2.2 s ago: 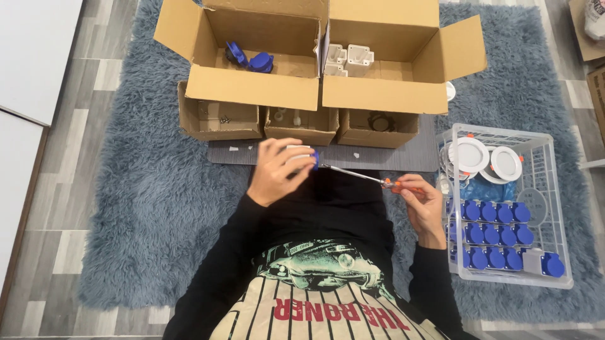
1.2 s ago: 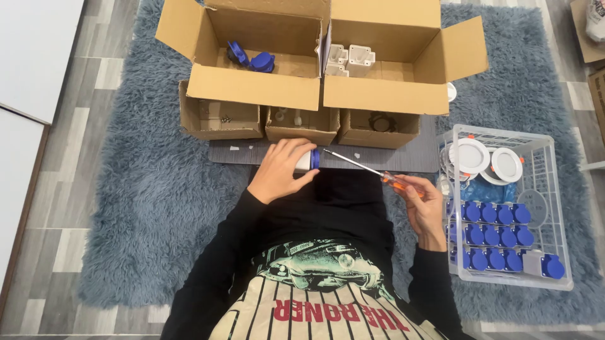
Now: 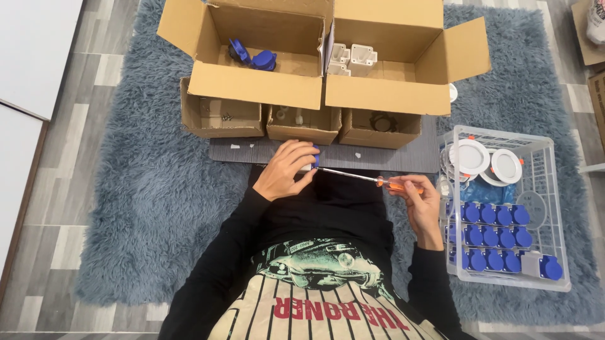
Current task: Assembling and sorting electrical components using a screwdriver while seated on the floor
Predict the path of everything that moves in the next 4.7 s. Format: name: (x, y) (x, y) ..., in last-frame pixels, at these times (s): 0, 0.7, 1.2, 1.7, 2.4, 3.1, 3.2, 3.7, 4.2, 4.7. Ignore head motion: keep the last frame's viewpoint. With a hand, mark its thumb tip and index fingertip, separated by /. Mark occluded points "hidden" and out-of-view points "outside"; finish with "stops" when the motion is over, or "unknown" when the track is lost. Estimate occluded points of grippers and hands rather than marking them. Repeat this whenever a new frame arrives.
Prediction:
right hand: (410, 182)/(405, 176) (408, 171)/(397, 172) (396, 181)/(392, 172) (390, 184)/(393, 172) (387, 187)/(390, 174) (389, 183)/(386, 175) (392, 180)/(384, 177) (387, 189)/(388, 181) (389, 186)/(386, 180) (395, 189)/(396, 182)

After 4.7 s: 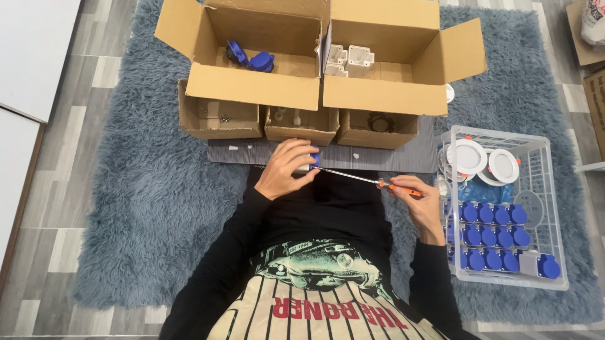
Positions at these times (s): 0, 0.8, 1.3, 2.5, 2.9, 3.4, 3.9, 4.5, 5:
orange-handled screwdriver: (371, 181) (346, 202) (321, 209) (316, 212) (320, 210) stops
blue lidded socket with black back: (316, 160) (317, 159) (317, 159) (307, 158) (308, 175) (327, 195) (325, 187) (305, 179) (292, 169)
left hand: (318, 169)/(316, 161) (270, 137)/(265, 138) (281, 142)/(275, 142) (313, 175)/(321, 151) (320, 191)/(317, 173) (338, 213)/(333, 193) (333, 205)/(326, 187) (318, 192)/(304, 173) (287, 167)/(297, 155)
right hand: (394, 188)/(395, 182) (373, 200)/(369, 194) (338, 216)/(337, 203) (336, 221)/(333, 210) (343, 220)/(339, 206) (342, 185)/(333, 180) (352, 177)/(349, 174) (413, 128)/(411, 121) (338, 213)/(338, 198)

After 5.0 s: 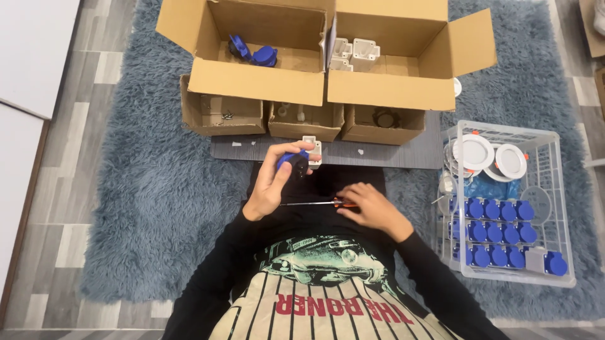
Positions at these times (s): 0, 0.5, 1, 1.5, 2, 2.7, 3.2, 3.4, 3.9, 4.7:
orange-handled screwdriver: (325, 203) (338, 195) (357, 188) (358, 188) (356, 192) (350, 198) (345, 197) (347, 193) (341, 198) (338, 198)
blue lidded socket with black back: (294, 165) (281, 164) (278, 168) (287, 173) (290, 175) (284, 177) (284, 175) (283, 172) (279, 173) (279, 170)
left hand: (289, 163)/(299, 151) (277, 161)/(285, 151) (294, 165)/(285, 156) (305, 167)/(304, 165) (311, 170)/(305, 170) (305, 168)/(298, 176) (304, 168)/(297, 176) (303, 164)/(296, 174) (300, 164)/(293, 173) (298, 162)/(289, 171)
right hand: (341, 208)/(341, 193) (355, 204)/(354, 194) (374, 203)/(374, 189) (374, 201)/(376, 188) (373, 203)/(373, 191) (360, 210)/(361, 198) (357, 208)/(353, 194) (358, 205)/(358, 191) (349, 211)/(345, 197) (348, 209)/(346, 195)

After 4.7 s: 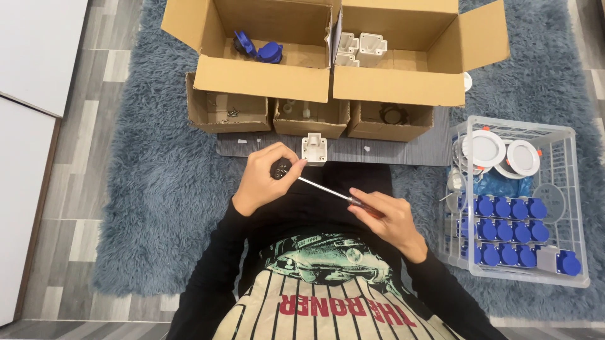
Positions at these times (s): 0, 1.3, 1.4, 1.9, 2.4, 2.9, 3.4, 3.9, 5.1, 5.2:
orange-handled screwdriver: (342, 196) (338, 200) (339, 197) (336, 199) (337, 200) (336, 200) (337, 198) (338, 200) (330, 203) (330, 201)
right hand: (353, 207)/(350, 193) (348, 211)/(343, 197) (350, 209)/(347, 194) (347, 213)/(343, 198) (349, 214)/(346, 199) (350, 214)/(347, 200) (349, 210)/(347, 197) (348, 213)/(348, 199) (342, 210)/(335, 202) (344, 210)/(337, 200)

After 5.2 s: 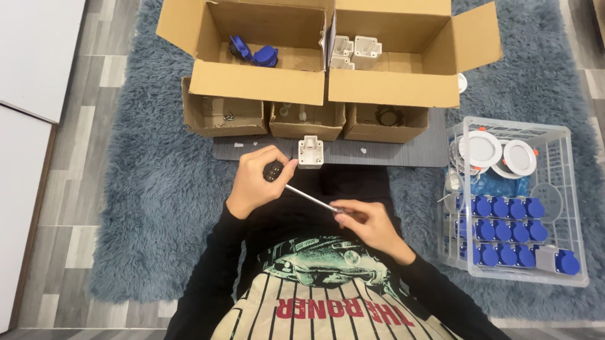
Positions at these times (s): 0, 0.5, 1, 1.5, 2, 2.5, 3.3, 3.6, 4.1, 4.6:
blue lidded socket with black back: (274, 172) (272, 173) (273, 177) (282, 180) (320, 190) (324, 199) (324, 205) (329, 207) (328, 208) (325, 191)
left hand: (296, 160)/(285, 172) (294, 160)/(285, 174) (293, 165)/(287, 175) (302, 179)/(291, 171) (331, 196)/(331, 178) (319, 184)/(339, 186) (313, 185)/(332, 202) (318, 188)/(332, 209) (319, 190)/(340, 194) (333, 207)/(335, 172)
right hand: (342, 214)/(335, 205) (338, 215)/(337, 200) (345, 213)/(337, 203) (338, 207)/(334, 197) (328, 204)/(332, 174) (315, 206)/(325, 177) (351, 212)/(330, 193) (360, 194)/(335, 196) (315, 226)/(326, 194) (328, 214)/(339, 170)

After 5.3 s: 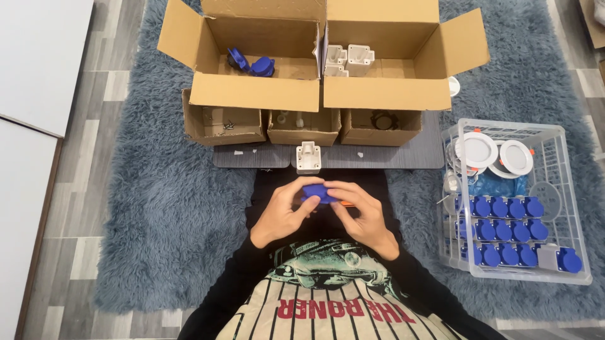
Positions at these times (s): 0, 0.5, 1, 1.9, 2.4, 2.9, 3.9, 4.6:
left hand: (318, 199)/(322, 181) (326, 211)/(325, 179) (323, 205)/(324, 179) (322, 204)/(318, 174) (317, 201)/(317, 175) (325, 210)/(320, 175) (322, 205)/(320, 176) (322, 205)/(320, 175)
right hand: (331, 201)/(327, 190) (335, 201)/(335, 181) (334, 204)/(337, 188) (336, 201)/(335, 181) (334, 201)/(332, 189) (335, 203)/(333, 179) (329, 204)/(328, 192) (326, 206)/(327, 181)

